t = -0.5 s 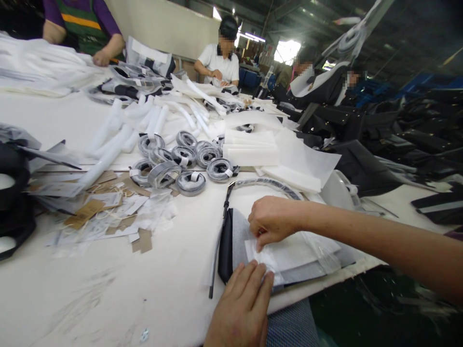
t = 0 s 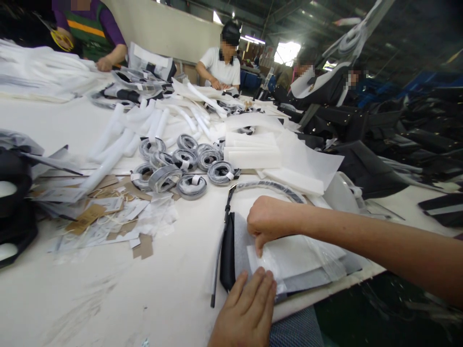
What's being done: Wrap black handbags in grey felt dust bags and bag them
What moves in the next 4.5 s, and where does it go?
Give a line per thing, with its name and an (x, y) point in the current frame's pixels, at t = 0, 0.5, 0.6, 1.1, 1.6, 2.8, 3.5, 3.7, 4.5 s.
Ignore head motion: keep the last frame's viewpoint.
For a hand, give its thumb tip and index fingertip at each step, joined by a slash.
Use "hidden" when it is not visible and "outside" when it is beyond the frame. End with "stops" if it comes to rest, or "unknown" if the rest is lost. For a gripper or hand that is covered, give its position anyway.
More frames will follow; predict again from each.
black handbag with grey felt wrap: (284, 251) (284, 251) (284, 251) (284, 251) (272, 251) (319, 275) outside outside outside
left hand: (265, 310)/(278, 288) (265, 307)/(275, 282) (267, 307)/(277, 283) (264, 306)/(281, 285) (258, 304)/(279, 284) (303, 305)/(287, 245) unknown
right hand: (253, 252)/(261, 236) (247, 216)/(252, 210) (254, 219)/(248, 203) (255, 255)/(240, 215) (251, 210)/(246, 216) (418, 234)/(364, 202) (449, 155)/(428, 151) (443, 149)/(428, 142) outside/(427, 169)

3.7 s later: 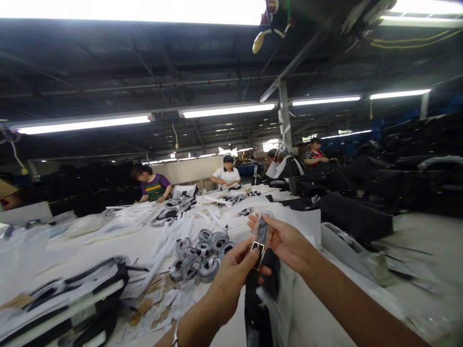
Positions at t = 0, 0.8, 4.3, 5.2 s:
black handbag with grey felt wrap: (265, 301) (268, 300) (255, 307) (280, 319)
left hand: (263, 248)/(264, 239) (268, 254)/(269, 252) (215, 226)/(218, 227) (273, 237)/(261, 229)
right hand: (261, 215)/(254, 215) (269, 220)/(260, 223) (267, 247)/(268, 259) (265, 236)/(263, 238)

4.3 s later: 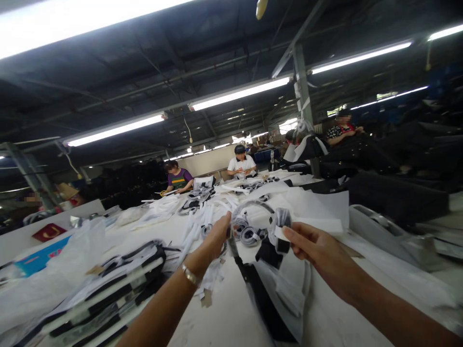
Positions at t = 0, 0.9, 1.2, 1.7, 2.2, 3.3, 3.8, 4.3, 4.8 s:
black handbag with grey felt wrap: (273, 284) (292, 293) (293, 292) (296, 298) (269, 280) (255, 284) (257, 296) (254, 303) (252, 304)
brown and white card strip: hidden hidden hidden hidden (324, 248) (270, 242) (266, 242) (258, 238) (262, 234)
left hand: (231, 213)/(235, 213) (289, 221)/(276, 214) (284, 220)/(272, 215) (283, 221)/(281, 225) (251, 204)/(247, 197) (252, 227)/(248, 221) (267, 235)/(262, 224) (265, 234)/(258, 222) (261, 233)/(260, 230)
right hand: (282, 231)/(284, 242) (281, 220)/(279, 223) (284, 220)/(281, 223) (278, 220)/(281, 225) (327, 247)/(332, 251) (282, 247)/(278, 250) (271, 245)/(262, 243) (265, 230)/(258, 238) (278, 220)/(265, 231)

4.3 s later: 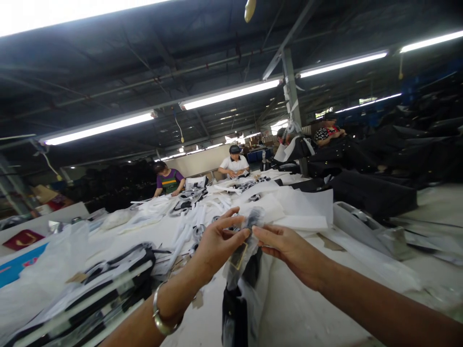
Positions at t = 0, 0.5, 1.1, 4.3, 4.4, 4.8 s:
black handbag with grey felt wrap: (242, 297) (241, 298) (245, 298) (254, 264) (252, 266) (253, 287)
brown and white card strip: (247, 234) (253, 230) (253, 235) (242, 239) (249, 236) (267, 239)
piece of clear tape: hidden hidden hidden hidden (368, 240) (268, 240)
left hand: (253, 231)/(248, 219) (250, 230)/(249, 226) (257, 233)/(252, 230) (251, 229)/(243, 224) (255, 231)/(248, 224) (267, 243)/(258, 228)
right hand: (253, 226)/(248, 235) (266, 217)/(254, 228) (256, 231)/(247, 231) unknown

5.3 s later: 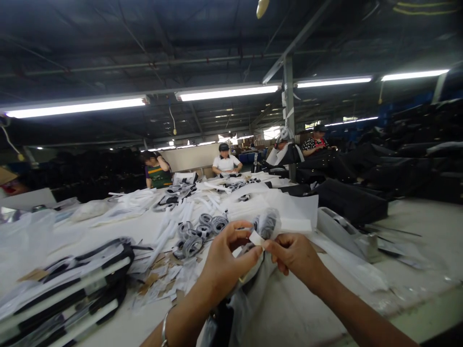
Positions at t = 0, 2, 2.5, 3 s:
black handbag with grey felt wrap: (240, 294) (257, 270) stops
brown and white card strip: (256, 239) (274, 237) hidden hidden
brown hang tag with string: hidden (168, 280) (179, 257) (228, 248)
left hand: (263, 250)/(251, 227) (172, 280)/(170, 276) (167, 224)/(166, 227) (213, 193)/(210, 197)

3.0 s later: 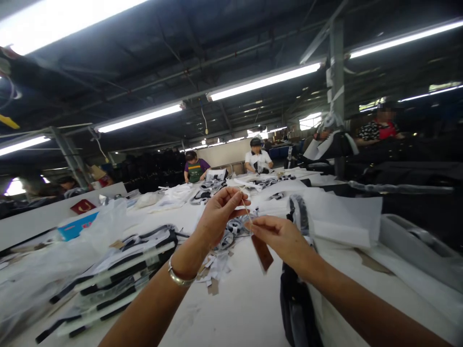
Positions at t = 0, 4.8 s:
brown hang tag with string: (262, 251) (292, 270)
left hand: (246, 193)/(242, 197) (284, 256)/(283, 258)
right hand: (248, 224)/(244, 224) (299, 262)/(298, 236)

